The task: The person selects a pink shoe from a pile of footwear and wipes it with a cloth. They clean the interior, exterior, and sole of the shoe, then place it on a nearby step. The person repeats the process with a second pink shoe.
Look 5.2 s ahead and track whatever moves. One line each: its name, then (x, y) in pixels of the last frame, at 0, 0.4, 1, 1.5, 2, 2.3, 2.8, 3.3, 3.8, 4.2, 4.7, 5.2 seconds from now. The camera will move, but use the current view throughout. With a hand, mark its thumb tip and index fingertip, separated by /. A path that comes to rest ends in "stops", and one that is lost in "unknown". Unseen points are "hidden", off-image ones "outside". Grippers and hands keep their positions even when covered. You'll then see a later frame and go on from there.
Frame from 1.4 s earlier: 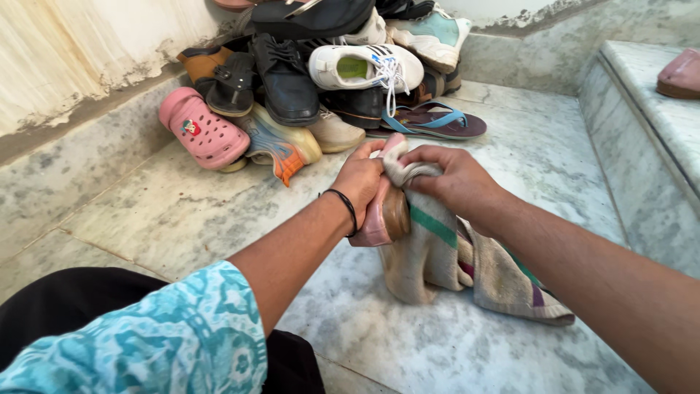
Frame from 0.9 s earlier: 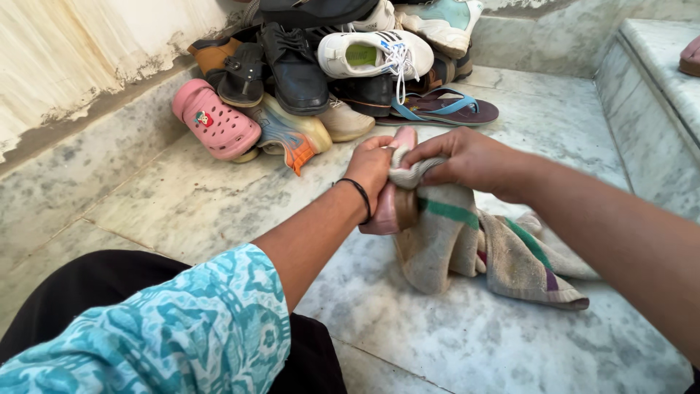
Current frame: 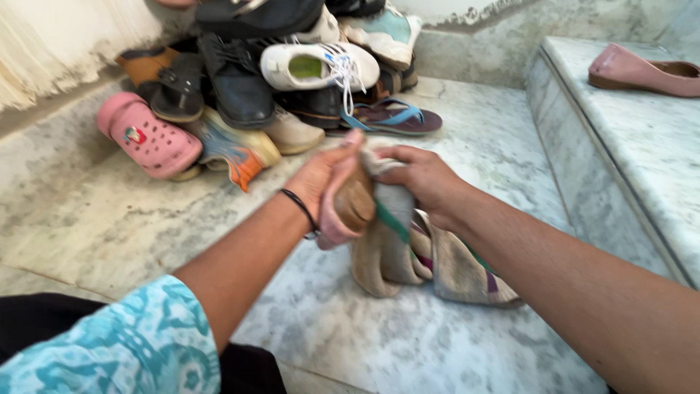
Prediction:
pink ballet flat shoe: (349, 194) (352, 206) (355, 188) (368, 199) (328, 185) (315, 172) (352, 143) (381, 181) (355, 182) (351, 191) (360, 202) (363, 229)
beige striped cloth: (421, 243) (418, 251) (422, 249) (422, 247) (419, 244) (421, 244) (410, 245) (427, 243) (428, 238) (446, 234) (493, 220) (483, 219)
left hand: (356, 136)/(376, 154) (363, 167)/(373, 172) (337, 145)/(341, 140) (362, 165)/(352, 175) (324, 160)/(302, 175) (338, 161)/(320, 169) (375, 176)/(363, 173) (381, 202)/(379, 195) (333, 214)/(343, 205) (341, 222)/(339, 217) (352, 227)/(357, 224) (347, 215)/(333, 212)
right hand: (382, 179)/(373, 160) (384, 185)/(382, 167) (386, 184)/(377, 165) (394, 183)/(384, 166) (386, 182)/(383, 164) (399, 177)/(402, 159) (394, 189)/(395, 175) (414, 172)/(400, 172) (410, 174)/(433, 148) (389, 251)/(371, 213) (418, 204)/(414, 175) (377, 232)/(383, 244)

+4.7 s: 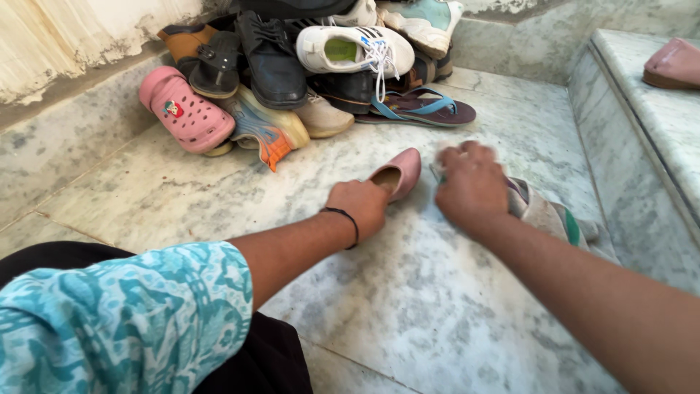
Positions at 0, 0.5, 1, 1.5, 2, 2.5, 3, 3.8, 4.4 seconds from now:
pink ballet flat shoe: (386, 183) (386, 210) (388, 206) (392, 176) (399, 169) (447, 48) outside outside outside
left hand: (377, 206)/(381, 204) (372, 195)/(357, 191) (363, 209)/(360, 223) (368, 186)/(366, 194) (380, 167)/(375, 177) outside/(414, 47) outside outside outside
right hand: (445, 188)/(444, 159) (401, 214)/(405, 227) (399, 216)/(404, 224) (411, 197)/(410, 194) (418, 177)/(412, 186) (508, 46)/(486, 29) outside outside outside

